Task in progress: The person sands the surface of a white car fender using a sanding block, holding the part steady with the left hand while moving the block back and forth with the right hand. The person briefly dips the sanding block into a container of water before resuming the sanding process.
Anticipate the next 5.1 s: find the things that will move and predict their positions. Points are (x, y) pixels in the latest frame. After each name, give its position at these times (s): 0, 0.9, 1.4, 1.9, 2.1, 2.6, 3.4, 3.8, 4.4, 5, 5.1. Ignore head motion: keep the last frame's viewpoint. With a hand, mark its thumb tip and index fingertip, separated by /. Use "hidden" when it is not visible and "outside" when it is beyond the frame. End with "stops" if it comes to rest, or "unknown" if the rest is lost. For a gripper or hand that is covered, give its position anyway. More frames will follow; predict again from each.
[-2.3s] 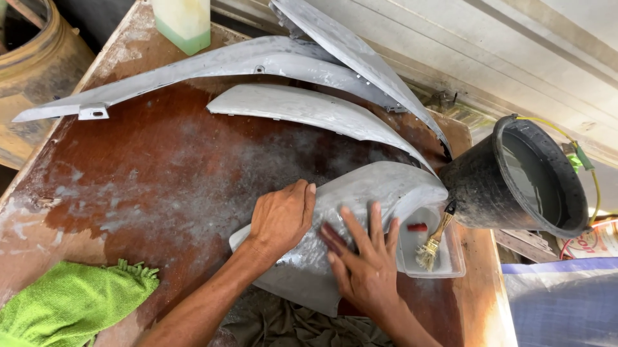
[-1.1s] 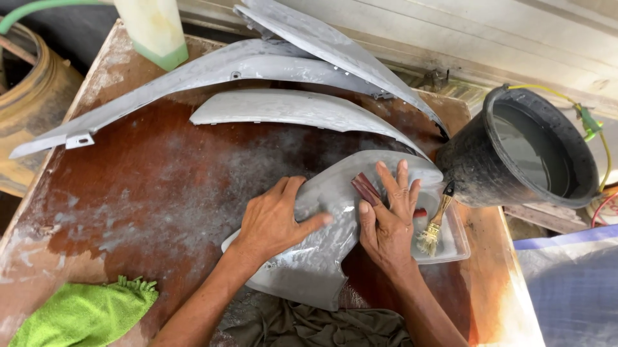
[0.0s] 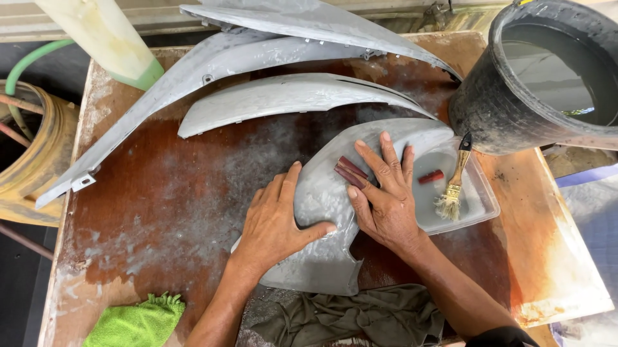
dark red sanding block: (351, 173) (352, 176) (353, 176) (322, 251) (323, 222) (316, 234) (308, 213) (304, 210) (299, 226) (293, 222) (303, 194)
wide grey-white fender panel: (330, 197) (332, 195) (334, 194) (336, 196) (332, 204) (327, 207) (322, 210) stops
left hand: (329, 229)/(295, 166) (339, 237)/(298, 168) (303, 206)/(288, 176) (262, 206)/(261, 233) (257, 210)/(256, 236) stops
right hand: (350, 186)/(339, 169) (352, 188)/(339, 171) (351, 189)/(339, 173) (326, 267)/(313, 247) (324, 236)/(324, 230) (316, 247)/(311, 233) (309, 227)/(310, 214) (306, 226)/(306, 212) (298, 240)/(286, 217) (291, 233)/(286, 213) (303, 210)/(306, 200)

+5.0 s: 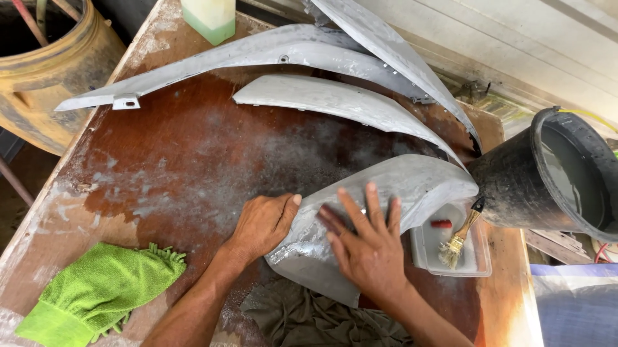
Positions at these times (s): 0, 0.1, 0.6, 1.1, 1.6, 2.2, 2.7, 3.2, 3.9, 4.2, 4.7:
dark red sanding block: (333, 221) (349, 198) (351, 189) (339, 194) (359, 182) (375, 179) (363, 181) (370, 179) (336, 206) (379, 189) (365, 203)
right hand: (330, 230)/(327, 210) (346, 212)/(348, 205) (344, 199)/(343, 192) (332, 204)/(334, 198) (354, 193)/(353, 184) (368, 186)/(368, 192) (356, 192)/(355, 183) (364, 190)/(363, 177) (329, 221)/(332, 213) (369, 200)/(370, 184) (358, 214)/(356, 193)

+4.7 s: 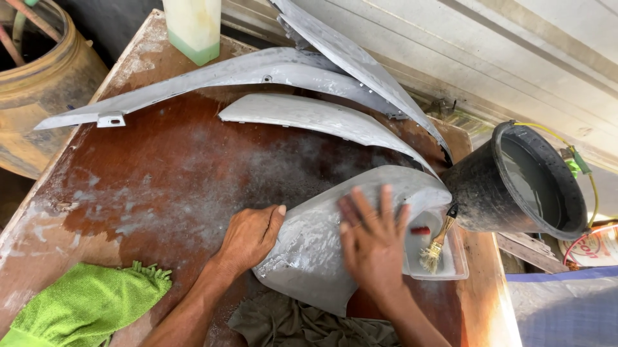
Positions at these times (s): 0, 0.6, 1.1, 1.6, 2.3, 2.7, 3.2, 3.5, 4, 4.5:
dark red sanding block: (350, 212) (354, 211) (355, 205) (356, 202) (322, 220) (314, 220) (315, 218) (320, 214) (324, 223) (332, 230)
right hand: (344, 222)/(341, 203) (350, 221)/(345, 206) (351, 213)/(348, 196) (351, 215)/(354, 220) (317, 228)/(316, 215) (308, 236)/(314, 234) (310, 229)/(308, 210) (310, 227)/(311, 205) (320, 237)/(321, 224) (329, 243)/(332, 240)

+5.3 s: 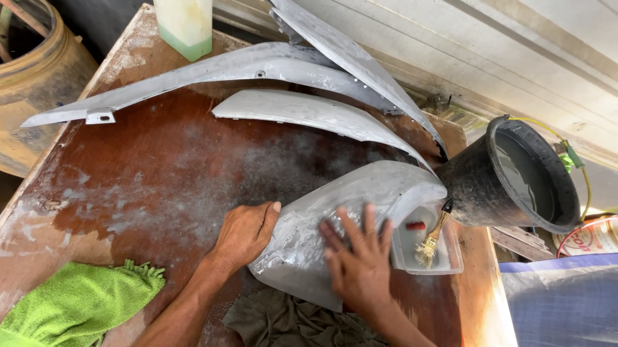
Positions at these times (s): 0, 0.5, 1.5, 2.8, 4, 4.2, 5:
dark red sanding block: (332, 236) (337, 242) (373, 228) (376, 228) (351, 232) (385, 202) (386, 191)
right hand: (327, 247)/(322, 223) (334, 254)/(331, 245) (373, 235)/(361, 221) (375, 234)/(361, 223) (348, 237)/(338, 225) (382, 207)/(375, 197) (383, 198)/(376, 189)

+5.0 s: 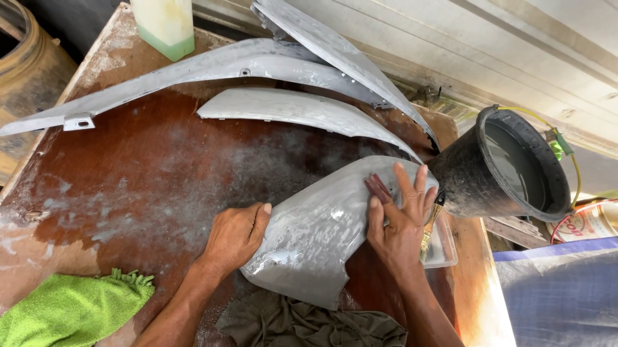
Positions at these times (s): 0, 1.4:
dark red sanding block: (379, 190) (334, 199)
right hand: (376, 197)/(369, 188) (327, 208)/(326, 192)

